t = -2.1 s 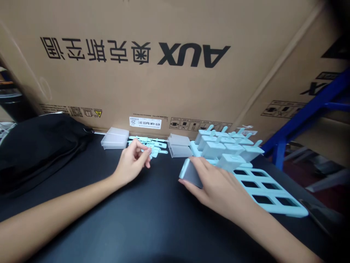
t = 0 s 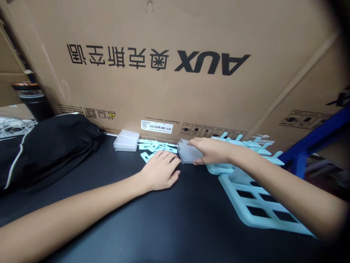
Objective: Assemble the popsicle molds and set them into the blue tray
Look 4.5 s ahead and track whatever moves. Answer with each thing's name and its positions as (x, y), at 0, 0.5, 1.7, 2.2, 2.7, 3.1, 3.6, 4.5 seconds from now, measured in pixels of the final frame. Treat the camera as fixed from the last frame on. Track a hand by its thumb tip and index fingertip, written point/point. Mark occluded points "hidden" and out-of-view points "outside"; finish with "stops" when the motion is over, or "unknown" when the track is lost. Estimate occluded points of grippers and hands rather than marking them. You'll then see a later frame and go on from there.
translucent popsicle mold: (241, 176) (241, 176) (241, 176) (241, 176) (241, 176) (241, 176) (243, 175) (170, 138)
blue popsicle stick lid: (254, 168) (254, 168) (254, 168) (254, 168) (254, 168) (254, 168) (250, 168) (166, 137)
left hand: (180, 171)/(180, 164) (187, 167)/(181, 157) (189, 166)/(182, 156) (184, 163)/(178, 158) (155, 163)/(155, 162) (153, 164)/(155, 165) (158, 169)/(159, 170) (155, 166)/(156, 166)
right hand: (196, 162)/(189, 146) (198, 164)/(190, 148) (223, 148)/(214, 142) unknown

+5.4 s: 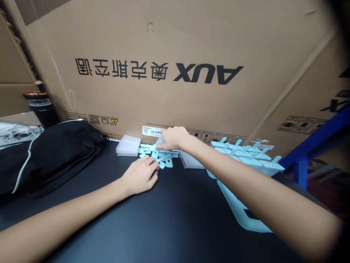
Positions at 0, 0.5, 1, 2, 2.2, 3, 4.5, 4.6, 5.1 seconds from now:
translucent popsicle mold: (161, 141) (201, 176) (197, 175) (200, 177) stops
translucent popsicle mold: (269, 170) (269, 170) (269, 170) (269, 170) (269, 170) hidden (169, 142) (172, 142) (204, 172)
blue popsicle stick lid: (272, 164) (272, 164) (272, 164) (272, 164) (272, 164) hidden (164, 142) hidden hidden
right hand: (156, 147)/(164, 136) (203, 185)/(195, 168) (202, 182)/(196, 175) (275, 159)/(285, 153) (260, 171)/(261, 168) unknown

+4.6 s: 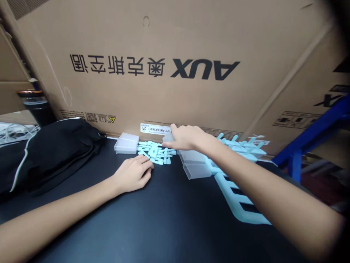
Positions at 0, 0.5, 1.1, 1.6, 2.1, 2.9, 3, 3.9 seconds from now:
translucent popsicle mold: (170, 139) (200, 167) (196, 166) stops
translucent popsicle mold: (244, 162) (244, 162) (244, 162) (244, 162) (244, 157) (244, 148) (209, 149) (165, 152)
blue popsicle stick lid: (246, 156) (246, 156) (246, 156) (246, 156) (247, 151) (249, 141) (203, 141) hidden
left hand: (150, 170)/(152, 170) (149, 170)/(150, 171) (150, 170)/(150, 172) (152, 174)/(156, 174) (154, 184)/(162, 184) (151, 176)/(153, 176) (150, 174)/(151, 174) (127, 170)/(130, 169)
right hand: (162, 144)/(172, 131) (201, 176)/(196, 161) (200, 172)/(198, 164) (239, 162)/(245, 150) unknown

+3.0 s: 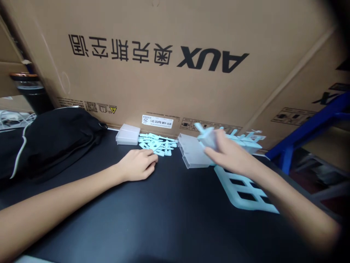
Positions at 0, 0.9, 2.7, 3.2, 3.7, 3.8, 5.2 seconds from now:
translucent popsicle mold: (211, 141) (167, 143) (126, 147) (126, 147) (127, 149) (125, 151) (123, 151)
translucent popsicle mold: hidden hidden (249, 150) (282, 141) (175, 136) (174, 135) (123, 143)
blue popsicle stick lid: hidden hidden (251, 143) (299, 132) (170, 135) (169, 135) hidden
left hand: (153, 164)/(153, 164) (129, 159)/(132, 159) (119, 153)/(122, 153) (125, 163)/(127, 165) (123, 155)/(126, 153) (121, 152)/(123, 150) (121, 154)/(111, 142)
right hand: (204, 146)/(207, 140) (165, 150)/(169, 141) (236, 150)/(245, 155) (266, 139)/(270, 140) (171, 143)/(178, 134) (168, 141)/(177, 134) (123, 151)/(126, 142)

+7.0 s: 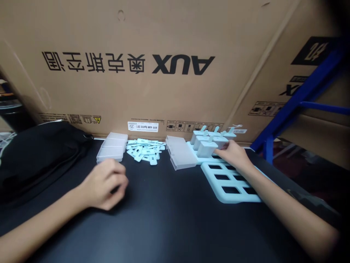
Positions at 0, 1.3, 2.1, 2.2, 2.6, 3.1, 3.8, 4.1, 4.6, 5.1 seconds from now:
translucent popsicle mold: (220, 143) (214, 126) (151, 137) (152, 136) (138, 132) (111, 134) (116, 135) stops
blue popsicle stick lid: (221, 139) (210, 117) (141, 142) hidden hidden hidden hidden hidden hidden hidden
left hand: (122, 182)/(126, 183) (152, 191)/(157, 185) (153, 187)/(155, 173) (153, 187)/(155, 173) (153, 186)/(155, 173) (153, 186)/(155, 174) (155, 187)/(159, 178) (177, 194)/(182, 192) unknown
right hand: (211, 149)/(220, 146) (205, 132)/(209, 125) (142, 141)/(153, 128) (144, 139)/(155, 127) (138, 137)/(139, 126) (111, 137)/(113, 130) (190, 119)/(190, 113) (208, 146)/(215, 145) (195, 151)/(211, 160) (196, 151)/(211, 161)

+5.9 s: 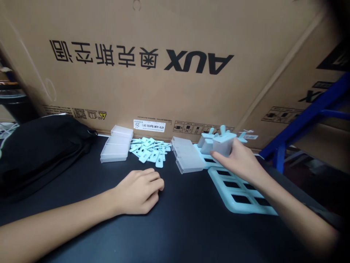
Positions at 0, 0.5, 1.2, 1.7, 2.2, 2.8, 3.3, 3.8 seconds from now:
translucent popsicle mold: (223, 146) (183, 137) (155, 129) (168, 131) (183, 137) (181, 140) stops
blue popsicle stick lid: (225, 137) (175, 132) hidden hidden hidden hidden hidden hidden
left hand: (155, 190)/(159, 192) (156, 189)/(159, 189) (156, 191)/(159, 189) (157, 189)/(157, 188) (157, 188)/(158, 187) (157, 188)/(158, 188) (169, 164)/(169, 157) (173, 159)/(173, 150)
right hand: (212, 152)/(220, 147) (173, 140)/(176, 126) (149, 140)/(152, 125) (166, 139)/(167, 130) (183, 142)/(182, 134) (186, 139)/(183, 134) (212, 149)/(218, 154) (199, 150)/(214, 158)

